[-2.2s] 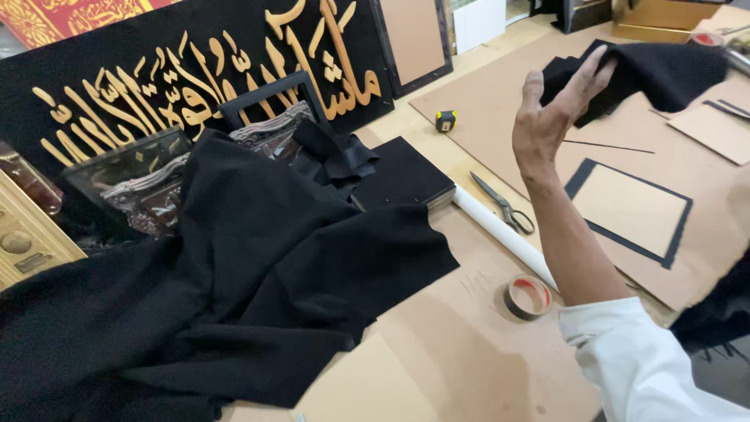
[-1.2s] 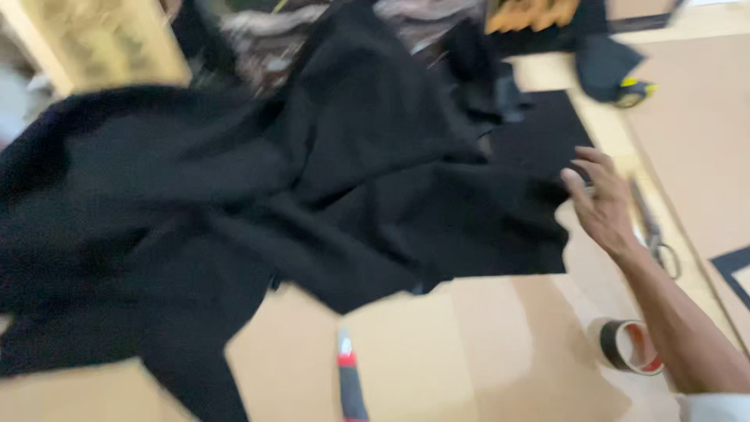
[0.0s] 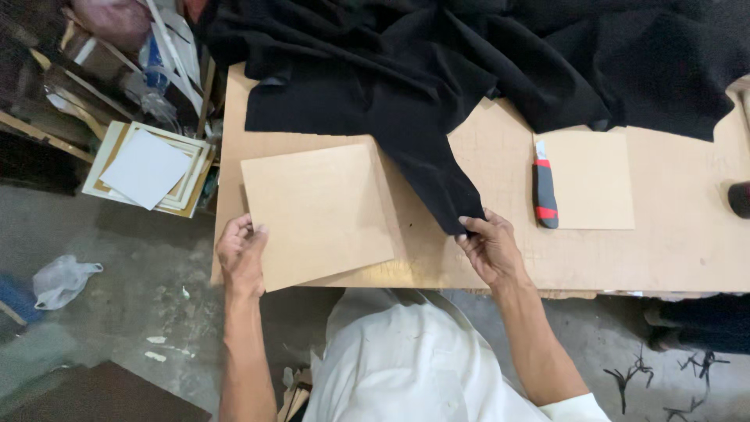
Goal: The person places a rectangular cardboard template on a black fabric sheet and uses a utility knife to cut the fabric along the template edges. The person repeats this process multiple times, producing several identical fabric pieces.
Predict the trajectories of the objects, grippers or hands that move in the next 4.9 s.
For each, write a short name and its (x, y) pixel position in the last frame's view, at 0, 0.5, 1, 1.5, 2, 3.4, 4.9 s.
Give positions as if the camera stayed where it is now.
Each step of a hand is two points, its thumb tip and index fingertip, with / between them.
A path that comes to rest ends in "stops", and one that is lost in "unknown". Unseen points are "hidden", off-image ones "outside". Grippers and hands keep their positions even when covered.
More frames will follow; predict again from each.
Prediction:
large black fabric sheet: (457, 59) (466, 56) (493, 60) (493, 60) (493, 60) (493, 60) outside
larger tan cardboard template: (316, 216) (293, 215) (287, 214) (285, 214) (289, 209) (313, 210) (313, 210)
red and grey utility knife: (545, 189) (545, 189) (545, 189) (545, 189) (538, 178) (373, 252) (437, 179)
left hand: (264, 229)/(256, 216) (248, 233)/(228, 217) (245, 229)/(225, 216) (244, 226)/(225, 214) (267, 232)/(233, 213) (422, 185)/(436, 192) (455, 180)/(478, 223)
right hand: (462, 221)/(463, 210) (433, 253)/(441, 241) (502, 258)/(512, 251) (530, 242)/(549, 225) (528, 195)/(547, 181) (355, 276)/(393, 254) (415, 198)/(450, 194)

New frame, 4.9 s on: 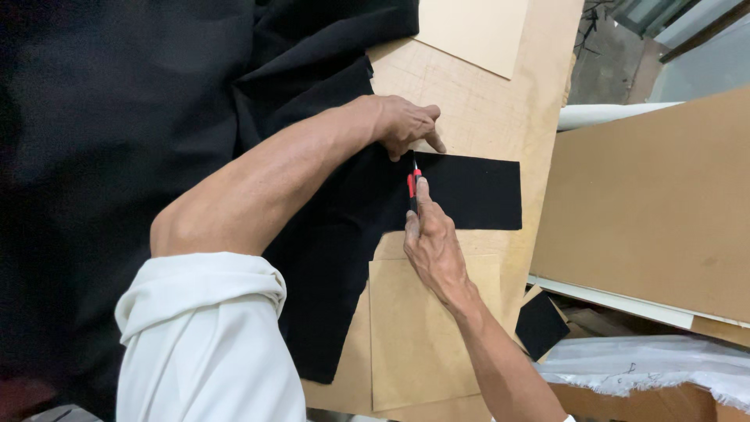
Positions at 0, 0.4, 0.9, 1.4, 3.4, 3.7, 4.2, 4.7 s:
large black fabric sheet: (152, 129) (149, 130) (142, 153) (260, 103) stops
rectangular black fabric strip: (471, 192) (471, 192) (471, 192) (471, 192) outside outside outside outside
larger tan cardboard template: (422, 338) (422, 338) (422, 338) (422, 338) (422, 338) (422, 338) (403, 338) (405, 348)
red and grey utility knife: (415, 190) (416, 188) (412, 221) (409, 280) (541, 155) (514, 86) (520, 2) outside
left hand: (389, 159)/(442, 152) (391, 163)/(440, 165) (390, 159)/(440, 161) (392, 140)/(427, 140) outside outside (394, 360)/(366, 406) (385, 358)/(354, 421)
right hand: (414, 215)/(424, 177) (415, 220)/(424, 179) (415, 261)/(421, 213) (419, 311)/(425, 268) (533, 153)/(531, 142) (525, 102)/(514, 74) (517, 24)/outside (490, 44)/(500, 7)

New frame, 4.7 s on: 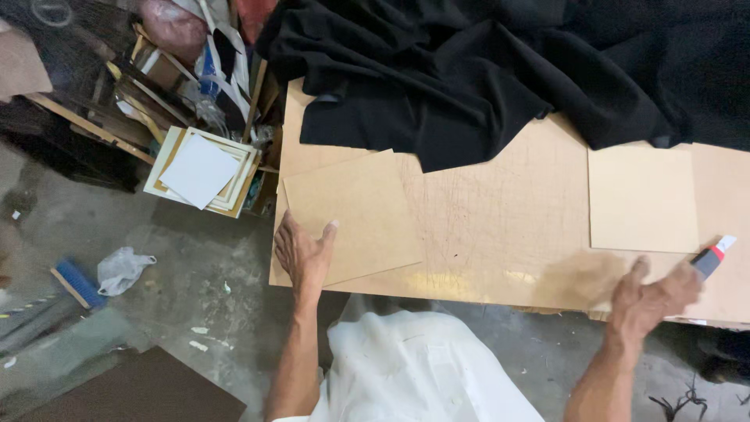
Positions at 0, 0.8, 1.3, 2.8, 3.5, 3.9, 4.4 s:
large black fabric sheet: (516, 64) (516, 64) (516, 64) (553, 10) (531, 48) stops
larger tan cardboard template: (354, 217) (353, 229) (501, 209) outside outside stops
left hand: (335, 225)/(285, 210) (295, 240)/(285, 222) unknown
right hand: (639, 258)/(680, 254) (419, 250)/(419, 225) (525, 269)/(518, 246) outside (733, 195)/outside (618, 204)/(622, 184) (541, 208)/(543, 189)

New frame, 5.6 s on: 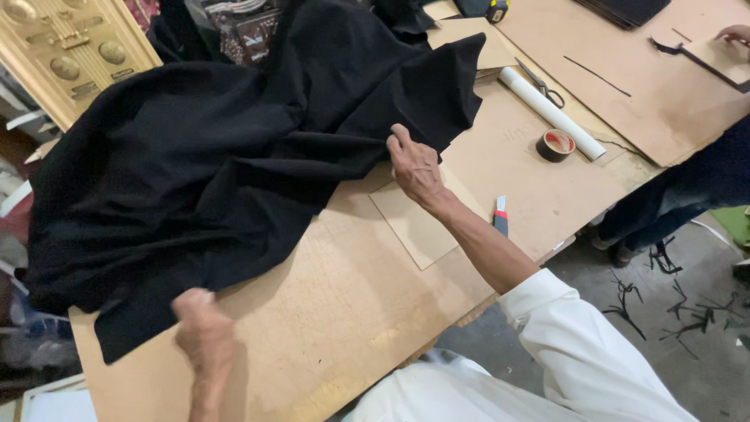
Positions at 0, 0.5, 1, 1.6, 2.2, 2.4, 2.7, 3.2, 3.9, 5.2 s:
large black fabric sheet: (246, 158) (243, 215) (278, 223) (278, 223) (245, 228) (238, 226) (236, 234) (301, 229) (374, 219) (374, 219)
smaller pale cardboard template: (420, 223) (420, 223) (420, 223) (420, 223) (420, 223) (431, 217) (440, 216) (556, 200) (438, 231) (431, 234)
red and grey utility knife: (500, 219) (500, 219) (500, 219) (522, 209) (547, 187) stops
right hand: (396, 153)/(390, 142) (344, 324)/(340, 313) (505, 275)/(520, 253) (520, 236)/(545, 209) (486, 237)/(504, 209) (450, 240)/(469, 210) (446, 214)/(459, 199) (618, 208)/(618, 197) (493, 229)/(492, 217) (476, 234)/(473, 222)

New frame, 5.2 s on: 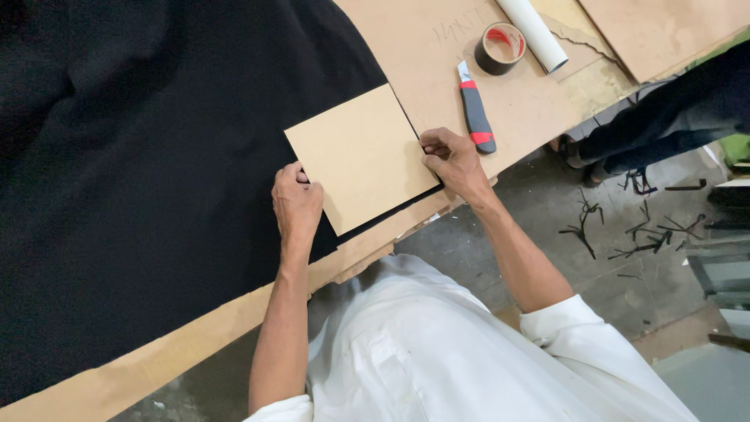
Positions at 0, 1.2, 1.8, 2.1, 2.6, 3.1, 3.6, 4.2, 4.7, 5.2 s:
smaller pale cardboard template: (362, 158) (363, 161) (362, 163) (365, 162) (363, 163) (363, 163) (345, 168) stops
red and grey utility knife: (475, 111) (475, 111) (506, 130) (462, 177) (450, 176) (450, 174) (461, 166) (338, 175) (318, 162) (315, 158)
left hand: (312, 184)/(306, 166) (280, 184)/(264, 165) (287, 159)/(287, 138) (287, 154)/(290, 138) (289, 150)/(290, 137) (290, 151)/(291, 138) (287, 168)/(271, 132) (302, 175)/(275, 115) (307, 182)/(278, 120) (310, 183)/(281, 121)
right hand: (425, 157)/(423, 141) (486, 119)/(498, 103) (479, 155)/(495, 133) (449, 193)/(457, 163) (441, 190)/(453, 163) (441, 189)/(451, 163) (453, 188)/(461, 166) (348, 196)/(345, 161) (331, 187)/(325, 154) (329, 183)/(324, 151)

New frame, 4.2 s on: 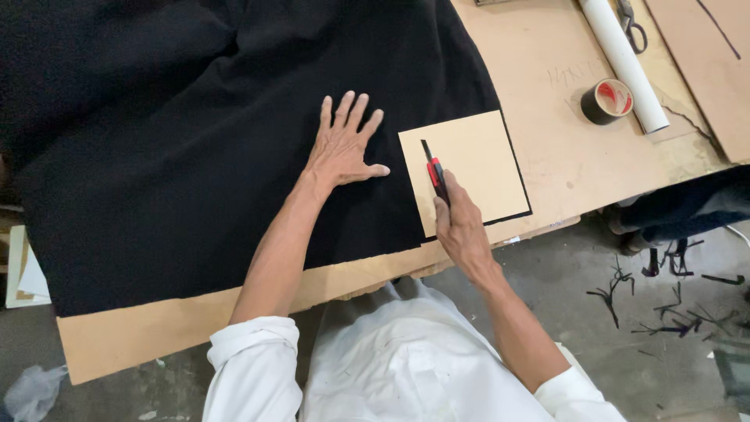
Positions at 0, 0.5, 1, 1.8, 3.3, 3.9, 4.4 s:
red and grey utility knife: (437, 178) (414, 162) (410, 158) (411, 161) (517, 245) (533, 118) (502, 113)
left hand: (391, 171)/(382, 113) (393, 179)/(381, 118) (395, 181)/(383, 119) (391, 184)/(389, 118) (384, 176)/(358, 129) (295, 153)/(283, 125) (342, 168)/(315, 138)
right hand: (440, 200)/(449, 168) (419, 189)/(425, 157) (417, 184)/(422, 155) (418, 189)/(420, 159) (508, 268)/(525, 241) (538, 133)/(532, 115) (507, 114)/(496, 112)

